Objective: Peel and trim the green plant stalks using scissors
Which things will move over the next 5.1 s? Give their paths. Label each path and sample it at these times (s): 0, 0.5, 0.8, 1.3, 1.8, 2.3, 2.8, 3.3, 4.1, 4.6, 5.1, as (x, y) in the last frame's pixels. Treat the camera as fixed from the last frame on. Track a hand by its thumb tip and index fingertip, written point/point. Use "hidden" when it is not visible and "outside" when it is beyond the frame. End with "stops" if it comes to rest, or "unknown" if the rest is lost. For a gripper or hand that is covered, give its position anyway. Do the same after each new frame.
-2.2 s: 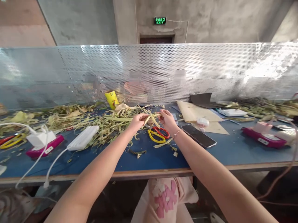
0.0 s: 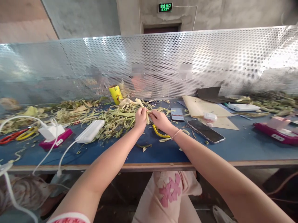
pale dried plant stalk strip: (147, 113) (147, 114) (149, 111) (156, 112) (160, 114) (161, 113) (159, 114) (160, 115) (161, 116) (152, 114) (152, 113)
left hand: (145, 108)/(147, 112) (145, 107)/(147, 111) (148, 106)/(149, 111) (154, 110)/(149, 113) (162, 115)/(157, 118) (163, 114)/(157, 118) (159, 116)/(160, 115) (160, 117)/(159, 119) (158, 118)/(154, 120) (152, 110)/(151, 113) (153, 112)/(150, 115)
right hand: (151, 115)/(152, 119) (150, 115)/(149, 118) (152, 109)/(151, 117) (157, 106)/(158, 112) (158, 105)/(164, 113) (161, 102)/(164, 111) (158, 105)/(161, 114) unknown

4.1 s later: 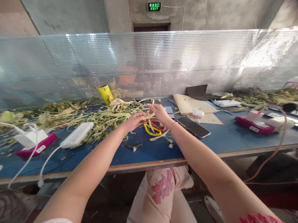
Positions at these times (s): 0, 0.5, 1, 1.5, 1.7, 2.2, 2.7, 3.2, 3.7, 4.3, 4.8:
pale dried plant stalk strip: (150, 116) (142, 115) (142, 113) (144, 113) (144, 112) (147, 113) (145, 115) (144, 115) (144, 114) (145, 110) (143, 112)
left hand: (148, 118)/(144, 120) (141, 110)/(140, 113) (142, 112)/(140, 115) (146, 115)/(140, 119) (144, 112)/(139, 118) (145, 114)/(142, 120) (147, 118)/(143, 121) (143, 109)/(142, 118) (141, 110)/(140, 117) (145, 111)/(143, 118) (143, 110)/(143, 116)
right hand: (147, 104)/(149, 112) (145, 116)/(141, 109) (143, 114)/(142, 113) (142, 111)/(147, 114) (144, 111)/(147, 114) (149, 109)/(152, 110) (145, 112)/(144, 113) (143, 111)/(143, 110) (146, 109)/(148, 115) (145, 108)/(144, 110) (143, 109)/(143, 113)

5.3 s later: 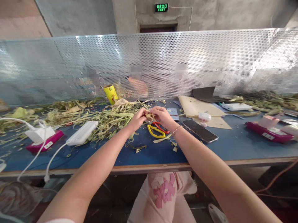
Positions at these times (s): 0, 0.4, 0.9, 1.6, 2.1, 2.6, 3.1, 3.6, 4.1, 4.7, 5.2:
left hand: (146, 119)/(146, 116) (144, 113)/(146, 112) (147, 110)/(146, 111) (143, 111)/(144, 111) (147, 111)/(146, 110) (147, 112)/(146, 111) (147, 112)/(147, 111) (145, 110)/(144, 112) (144, 110)/(144, 113) (142, 109)/(141, 112) (139, 106)/(138, 110)
right hand: (150, 111)/(151, 113) (150, 111)/(148, 109) (150, 110)/(150, 110) (150, 111)/(148, 111) (151, 111)/(147, 111) (151, 112)/(148, 113) (149, 111)/(153, 108) (151, 105)/(151, 109) (152, 107)/(153, 111) (145, 112)/(147, 112) (145, 116)/(144, 112)

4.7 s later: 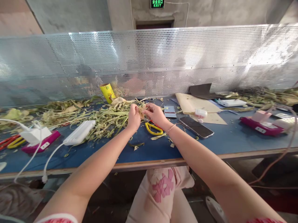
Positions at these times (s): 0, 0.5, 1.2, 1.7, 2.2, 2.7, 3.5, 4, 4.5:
pale dried plant stalk strip: (142, 110) (140, 110) (145, 111) (147, 112) (148, 112) (150, 113) (148, 114) (145, 111) (149, 111)
left hand: (139, 107)/(138, 110) (136, 105)/(135, 109) (142, 107)/(141, 109) (144, 109)/(143, 110) (145, 110)/(145, 112) (146, 110)/(147, 113) (145, 110)/(145, 111) (137, 105)/(137, 107) (142, 109)/(142, 110)
right hand: (142, 110)/(144, 110) (142, 114)/(141, 110) (147, 105)/(148, 109) (149, 103)/(150, 108) (148, 104)/(152, 111) (152, 100)/(151, 108) (149, 103)/(151, 112) (150, 102)/(146, 107) (157, 99)/(149, 105)

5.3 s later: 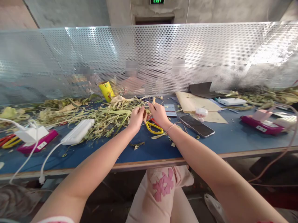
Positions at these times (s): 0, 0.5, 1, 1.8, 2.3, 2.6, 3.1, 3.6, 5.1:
pale dried plant stalk strip: (148, 112) (143, 109) (147, 110) (144, 110) (144, 110) (142, 110) (143, 111) (140, 111) (147, 111)
left hand: (144, 106)/(144, 112) (139, 106)/(140, 111) (144, 104)/(143, 110) (136, 100)/(138, 106) (135, 98)/(136, 106) unknown
right hand: (148, 104)/(153, 111) (143, 108)/(146, 113) (148, 102)/(152, 109) (146, 104)/(148, 110) (147, 101)/(151, 108) (145, 104)/(149, 111) (141, 112)/(145, 117) (139, 112)/(147, 117) (148, 105)/(151, 110)

